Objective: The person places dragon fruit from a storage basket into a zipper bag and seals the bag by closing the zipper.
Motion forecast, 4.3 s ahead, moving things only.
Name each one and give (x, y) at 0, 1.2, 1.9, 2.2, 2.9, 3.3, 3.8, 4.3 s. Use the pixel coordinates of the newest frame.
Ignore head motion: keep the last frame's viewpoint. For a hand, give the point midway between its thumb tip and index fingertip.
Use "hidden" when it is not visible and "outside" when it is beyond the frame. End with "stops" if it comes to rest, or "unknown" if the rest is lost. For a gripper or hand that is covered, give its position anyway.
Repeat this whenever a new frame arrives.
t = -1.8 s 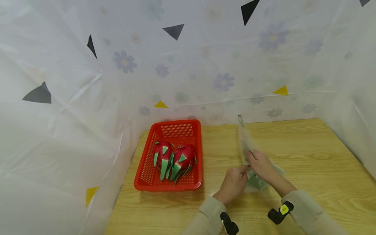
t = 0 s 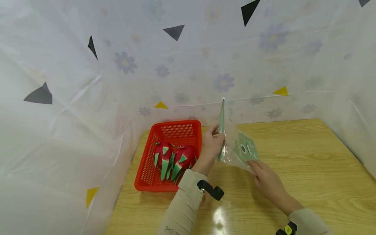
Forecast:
clear zipper bag with green monster print: (237, 146) (246, 164) (244, 167) (244, 168) (247, 164) stops
left hand: (225, 130) (248, 159) (247, 162) (243, 162) (231, 157) (219, 155) (226, 156) (228, 156)
right hand: (252, 167) (243, 154) (241, 156) (243, 158) (259, 152) (271, 146) (258, 149) (249, 150)

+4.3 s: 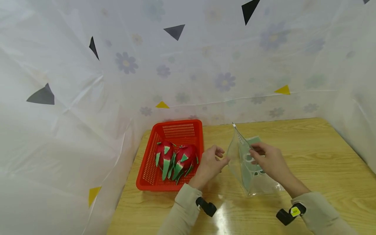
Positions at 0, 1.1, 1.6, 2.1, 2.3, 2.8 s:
red dragon fruit with green leaves: (185, 160) (186, 158) (186, 158) (186, 157) (186, 155) (190, 145)
left hand: (229, 156) (190, 150) (188, 154) (188, 154) (188, 152) (191, 142)

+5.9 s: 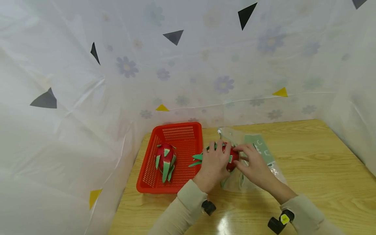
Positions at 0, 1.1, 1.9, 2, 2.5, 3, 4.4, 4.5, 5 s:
clear zipper bag with green monster print: (253, 160) (262, 163) (262, 163) (262, 163) (259, 166) (245, 174) (248, 162) (249, 161) (245, 160)
red dragon fruit with green leaves: (224, 157) (233, 158) (240, 154) (240, 153) (238, 150) (240, 153) (241, 162) stops
left hand: (232, 156) (244, 159) (239, 151) (233, 144) (228, 153) (226, 150) (226, 142) (226, 141) (221, 139)
right hand: (236, 155) (235, 160) (242, 156) (243, 156) (242, 153) (245, 156) (264, 137) stops

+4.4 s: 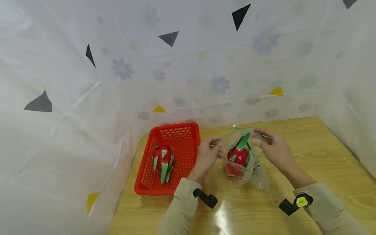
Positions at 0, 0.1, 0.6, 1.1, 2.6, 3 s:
clear zipper bag with green monster print: (246, 161) (246, 160) (242, 159) (245, 149) (238, 146) (238, 146)
left hand: (223, 141) (223, 140) (218, 138) (217, 127) (211, 123) (197, 132)
right hand: (260, 136) (262, 135) (261, 137) (270, 117) (255, 117) (255, 119)

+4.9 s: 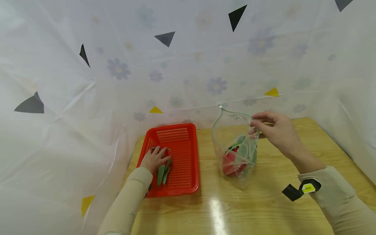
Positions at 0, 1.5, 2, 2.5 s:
red dragon fruit with green leaves: hidden (161, 162) (161, 161) (161, 154)

